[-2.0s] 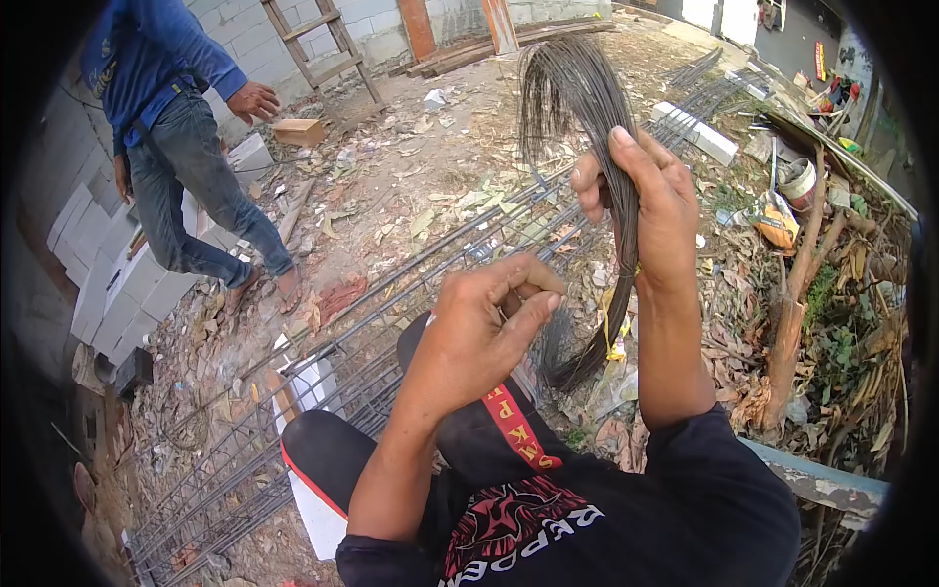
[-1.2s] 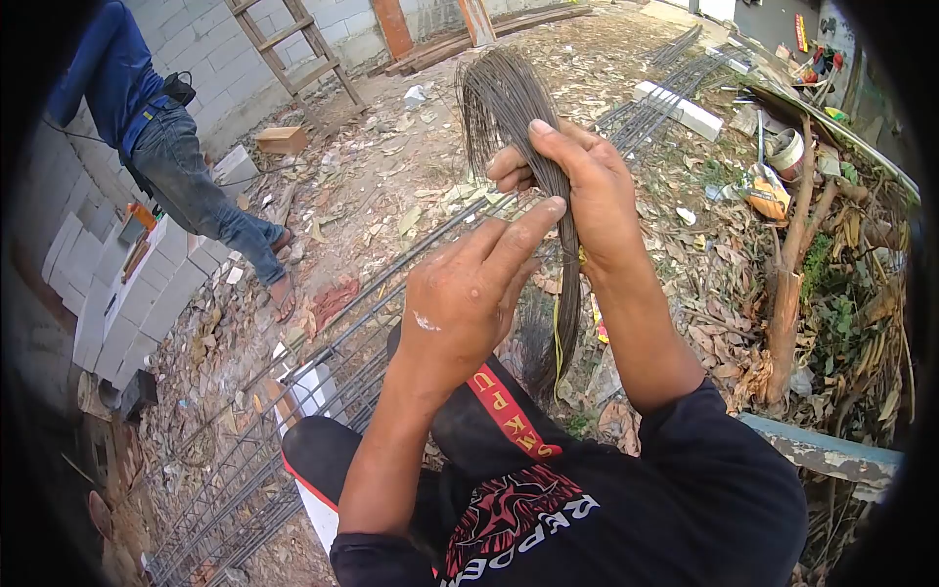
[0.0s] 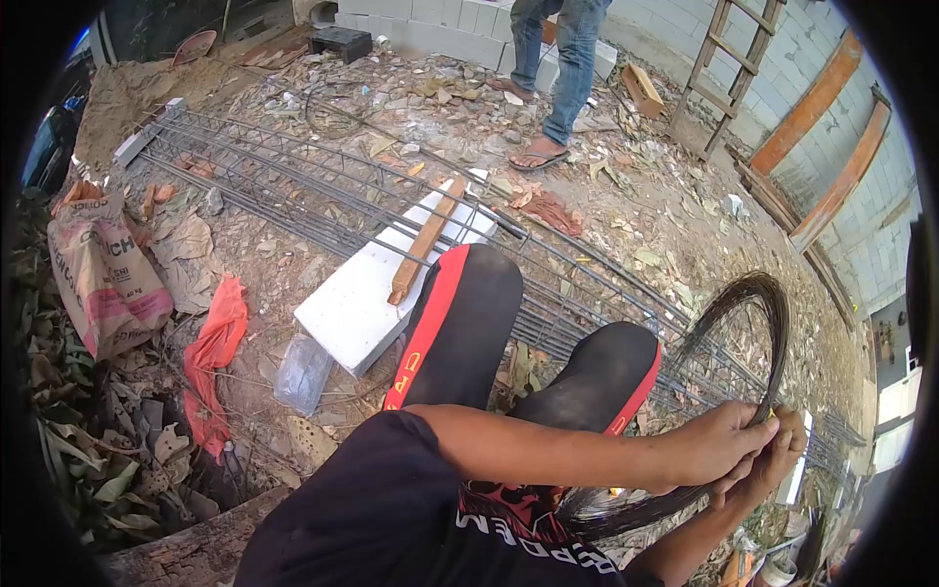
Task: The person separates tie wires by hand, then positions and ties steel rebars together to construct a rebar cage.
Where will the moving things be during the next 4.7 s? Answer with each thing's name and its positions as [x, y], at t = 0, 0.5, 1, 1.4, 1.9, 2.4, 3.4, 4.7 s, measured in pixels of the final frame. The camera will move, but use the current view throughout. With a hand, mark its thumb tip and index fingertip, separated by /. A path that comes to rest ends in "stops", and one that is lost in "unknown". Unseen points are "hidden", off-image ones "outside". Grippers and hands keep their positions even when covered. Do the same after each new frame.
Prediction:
bundle of dark tie wires: [764, 411] [750, 448] [778, 465] [755, 545] [754, 551] hidden hidden hidden
left hand: [777, 416]/[757, 457] [763, 465]/[741, 484] [765, 493]/[741, 513] [722, 562]/[751, 520] [710, 512]/[732, 472] [689, 458]/[709, 430] [434, 79]/[461, 81] unknown

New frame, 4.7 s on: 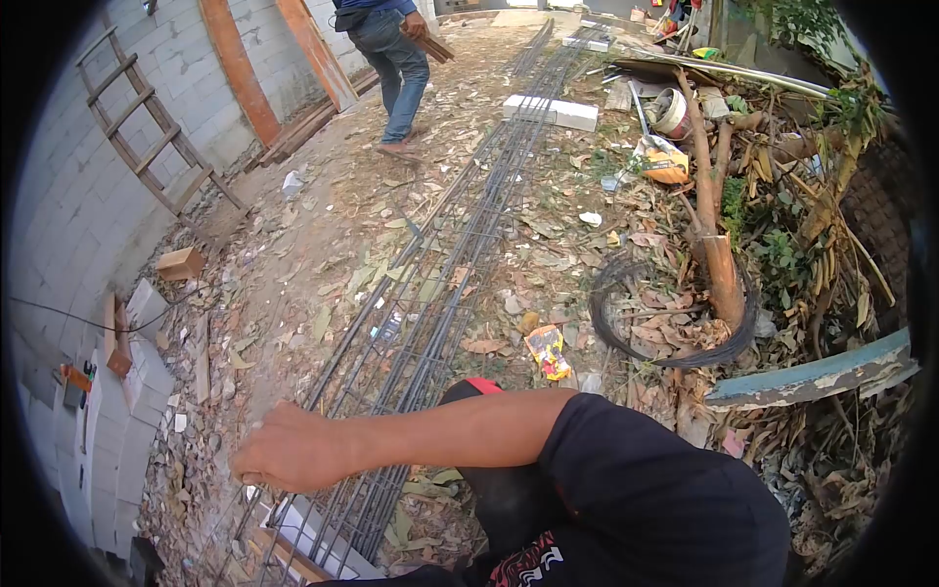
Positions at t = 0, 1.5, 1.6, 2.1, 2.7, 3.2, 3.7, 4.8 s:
single thin tie wire: hidden [227, 489] [244, 512] [219, 489] hidden hidden hidden hidden

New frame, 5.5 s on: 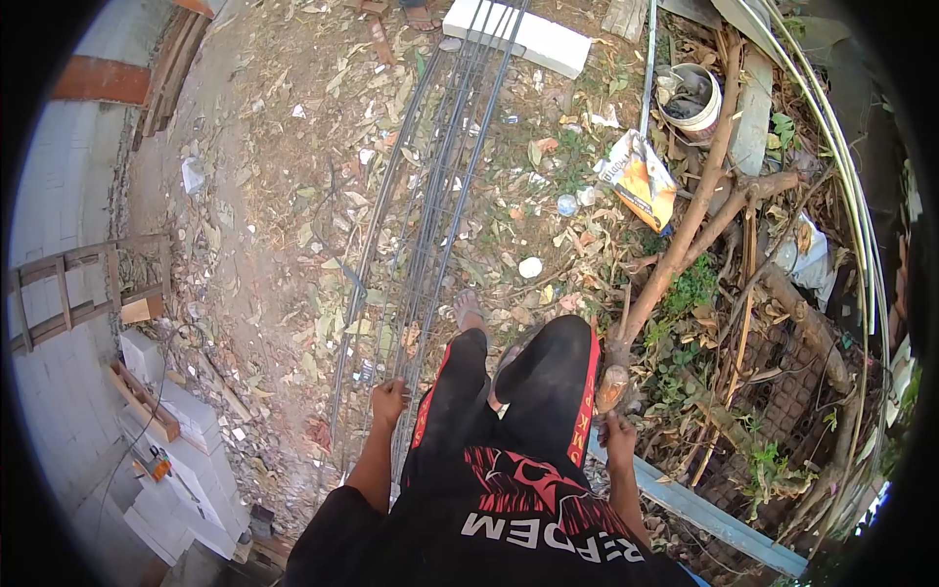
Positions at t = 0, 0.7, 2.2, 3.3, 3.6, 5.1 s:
long steel rebar cage: [437, 183] [437, 183] [470, 74] [479, 60] [482, 62] [485, 67]
left hand: [401, 377]/[406, 384] [437, 199]/[439, 212] [456, 54]/[453, 62] [474, 64]/[473, 68] [480, 59]/[476, 63] [470, 48]/[472, 67]
right hand: [612, 411]/[601, 421] [635, 141]/[628, 151] [468, 65]/[475, 72] [488, 68]/[492, 71] [497, 72]/[496, 79] [504, 76]/[507, 84]

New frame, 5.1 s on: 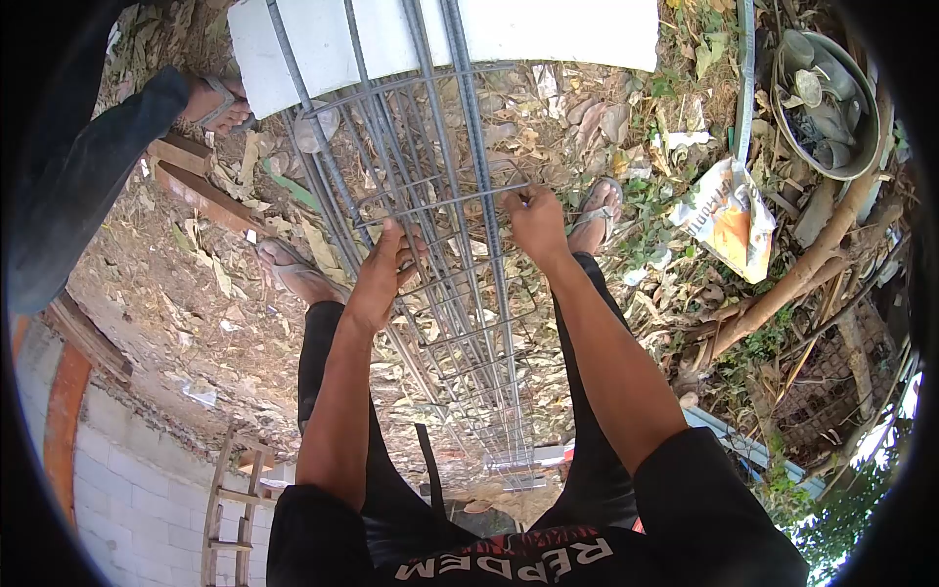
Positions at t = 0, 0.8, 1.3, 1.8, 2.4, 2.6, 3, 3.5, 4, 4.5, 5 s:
long steel rebar cage: [448, 213] [472, 301] [461, 267] [442, 232] [437, 221] [425, 212] [438, 204] [434, 210] [441, 211] [442, 212] [465, 241]
left hand: [387, 220]/[420, 232] [392, 229]/[416, 233] [415, 250]/[434, 259] [412, 234]/[437, 279] [408, 230]/[433, 275] [399, 224]/[423, 267] [410, 220]/[432, 261] stops
right hand: [499, 199]/[511, 201] [500, 223]/[502, 229] [510, 236]/[510, 248] [510, 240]/[510, 246] [503, 227]/[499, 235] [491, 223]/[491, 229] [499, 223]/[502, 232] [502, 222]/[508, 244] [501, 224]/[502, 232] [501, 221]/[503, 229] [499, 224]/[503, 239]

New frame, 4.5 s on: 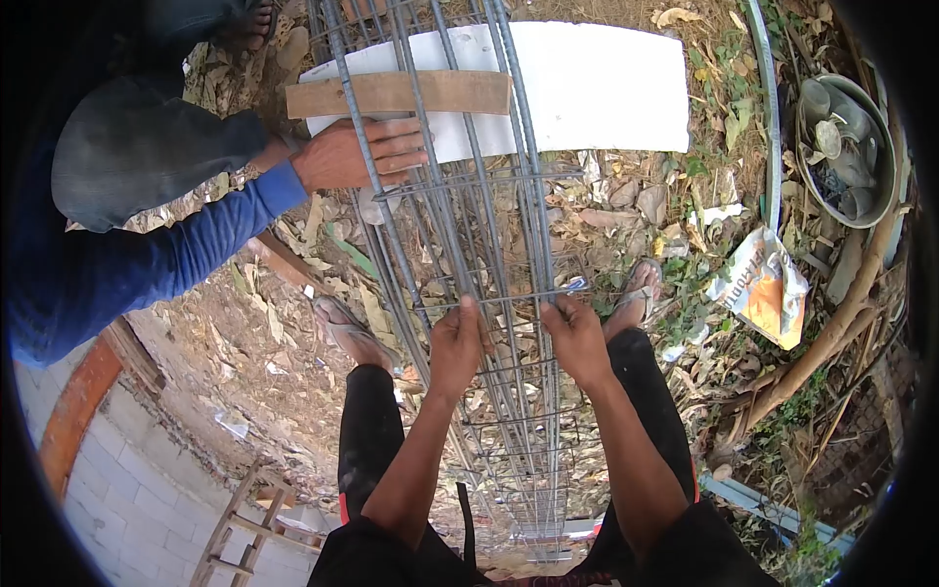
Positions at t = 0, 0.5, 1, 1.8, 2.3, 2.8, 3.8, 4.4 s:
long steel rebar cage: [494, 296] [509, 311] [495, 296] [494, 296] [493, 297] [493, 293] outside outside
left hand: [467, 296]/[482, 336] [468, 298]/[482, 335] [465, 295]/[477, 332] [465, 295]/[478, 333] [464, 297]/[479, 332] [464, 295]/[477, 331] [465, 327]/[466, 327] [420, 554]/[383, 523]
right hand: [546, 304]/[547, 311] [544, 307]/[547, 320] [545, 305]/[547, 315] [545, 305]/[546, 315] [544, 305]/[546, 313] [542, 301]/[542, 308] [587, 299]/[583, 297] [689, 526]/[681, 518]

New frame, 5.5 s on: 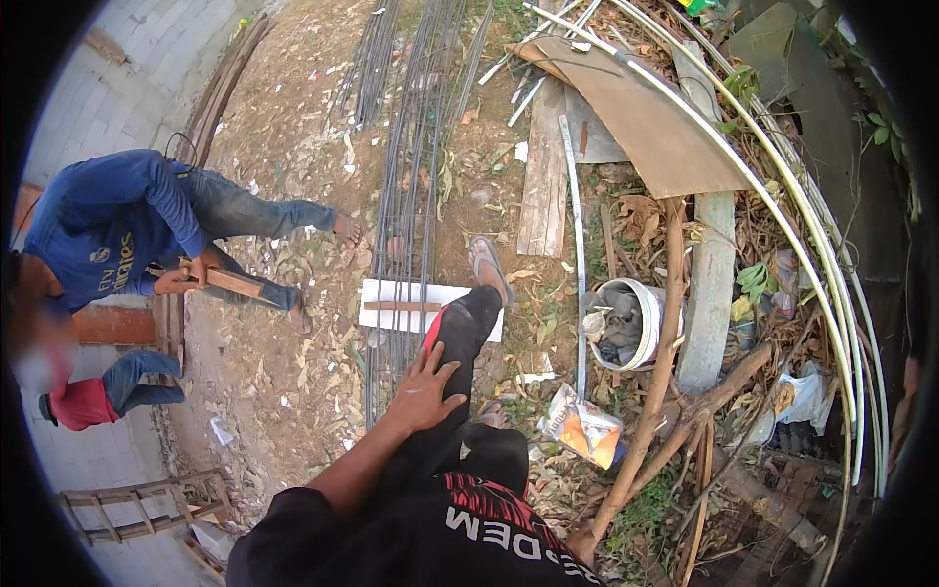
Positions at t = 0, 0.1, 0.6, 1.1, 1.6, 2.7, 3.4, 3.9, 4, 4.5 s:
left hand: [463, 398]/[456, 361] [461, 379]/[454, 345] [449, 224]/[443, 218] [430, 148]/[429, 160] [420, 67]/[412, 83] outside outside outside outside outside
right hand: [595, 521]/[583, 530] [596, 504]/[583, 512] [600, 256]/[580, 279] [582, 128]/[576, 154] [535, 55]/[527, 70] [487, 8]/[476, 21] outside outside outside outside

